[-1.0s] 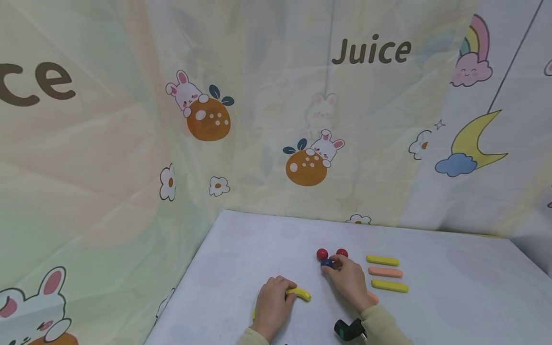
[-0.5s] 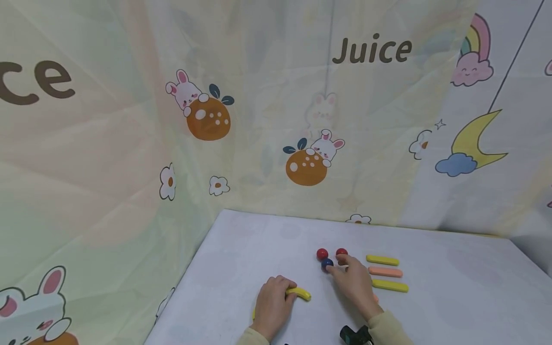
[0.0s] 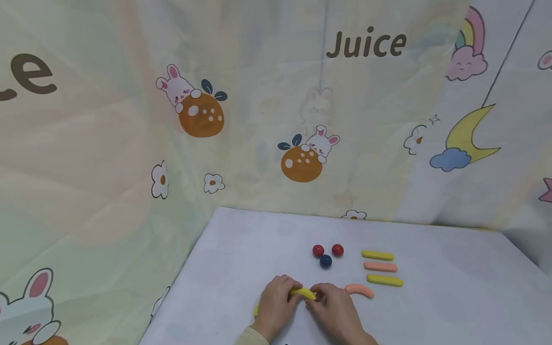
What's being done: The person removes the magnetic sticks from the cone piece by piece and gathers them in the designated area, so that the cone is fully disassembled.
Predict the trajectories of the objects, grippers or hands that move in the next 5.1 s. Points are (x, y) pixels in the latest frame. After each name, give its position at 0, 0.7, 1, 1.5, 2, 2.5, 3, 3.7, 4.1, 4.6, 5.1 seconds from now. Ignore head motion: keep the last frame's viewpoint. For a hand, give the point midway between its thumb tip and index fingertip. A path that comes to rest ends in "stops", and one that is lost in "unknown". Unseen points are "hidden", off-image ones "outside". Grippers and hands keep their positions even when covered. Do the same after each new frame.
curved yellow magnetic stick: (304, 292) (321, 289) (329, 292) (357, 303) stops
dark blue magnetic ball: hidden (302, 293) (296, 288) (296, 287) (297, 286) (299, 288) (312, 298) (334, 321) (335, 323) (341, 290) (340, 262)
curved yellow magnetic stick: hidden (291, 294) (287, 289) (286, 289) (287, 289) (288, 289) (299, 297) (315, 316) (316, 306) stops
left hand: (305, 293) (307, 295) (300, 290) (299, 290) (300, 288) (303, 291) (315, 300) (329, 318) (316, 309) (312, 307) (311, 307)
right hand: (310, 298) (330, 293) (341, 295) (368, 303) (372, 308) (372, 308) (350, 313) (332, 324) (331, 326) (341, 293) (342, 263)

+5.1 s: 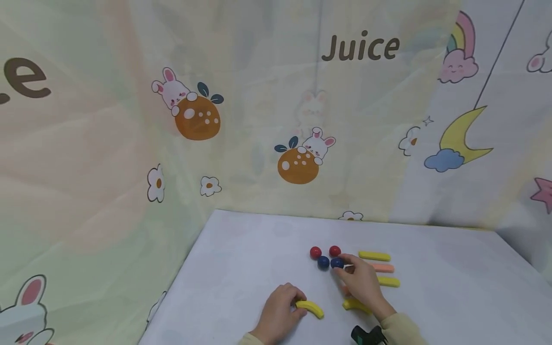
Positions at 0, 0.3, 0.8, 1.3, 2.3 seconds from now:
left hand: (309, 309) (309, 309) (310, 308) (310, 309) (302, 296)
right hand: (339, 265) (341, 264) (340, 264) (343, 263) (321, 317)

